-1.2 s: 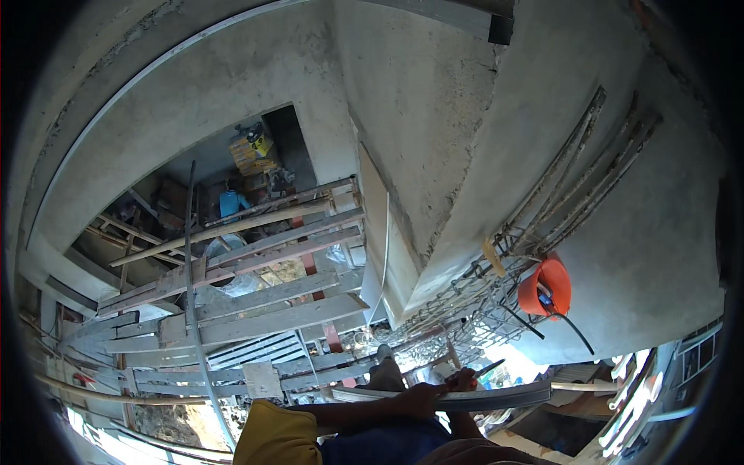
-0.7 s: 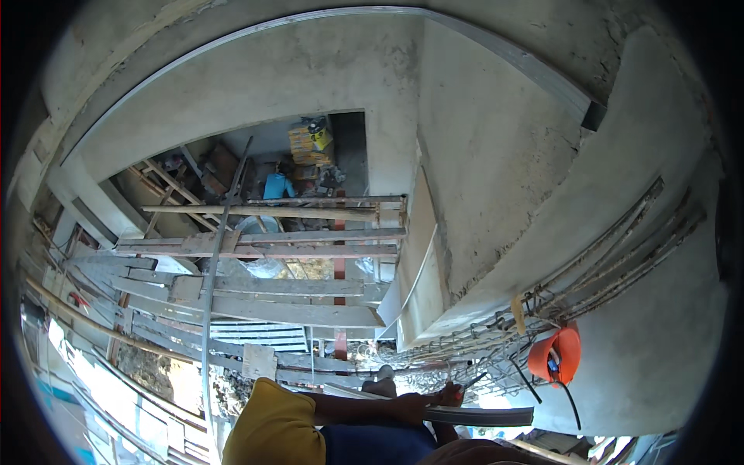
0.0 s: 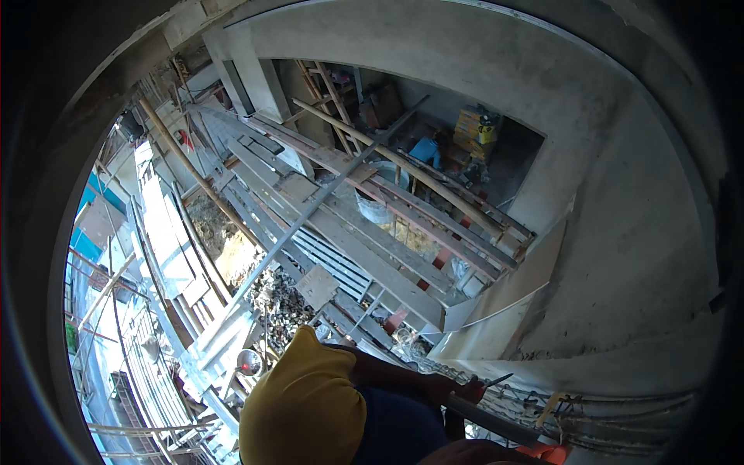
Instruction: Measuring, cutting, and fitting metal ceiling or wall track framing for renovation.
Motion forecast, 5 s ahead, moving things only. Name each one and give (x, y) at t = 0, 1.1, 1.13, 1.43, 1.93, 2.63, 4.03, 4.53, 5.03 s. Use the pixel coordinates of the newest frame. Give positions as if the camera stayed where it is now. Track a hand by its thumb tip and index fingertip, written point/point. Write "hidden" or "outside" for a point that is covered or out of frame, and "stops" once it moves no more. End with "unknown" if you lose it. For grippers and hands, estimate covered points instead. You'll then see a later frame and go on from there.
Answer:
silver metal track piece: (465, 409) (476, 374) (478, 376) (494, 385) (493, 433) (469, 400) (514, 387) (531, 420) (532, 428)
red-handled tin snips: (484, 386) hidden hidden hidden hidden (467, 446) (485, 447) outside hidden
left hand: (455, 409)/(470, 395) (461, 383)/(468, 370) (464, 386)/(472, 372) (490, 413)/(489, 403) (478, 452)/(493, 430) (452, 452)/(473, 431) (487, 419)/(509, 411) (490, 441)/(511, 439) (495, 438)/(515, 440)
right hand: (556, 415)/(553, 418) (452, 388)/(461, 391) (450, 391)/(460, 393) (451, 406)/(472, 402) (452, 428)/(463, 427) (445, 440)/(457, 444) (483, 440)/(485, 448) outside unknown

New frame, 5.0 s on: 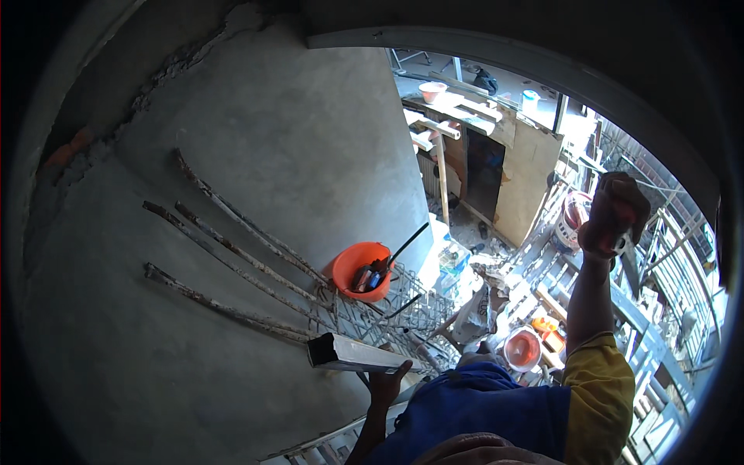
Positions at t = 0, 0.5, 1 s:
right hand: (600, 185)/(616, 176) (582, 190)/(589, 180) (589, 200)/(595, 189)

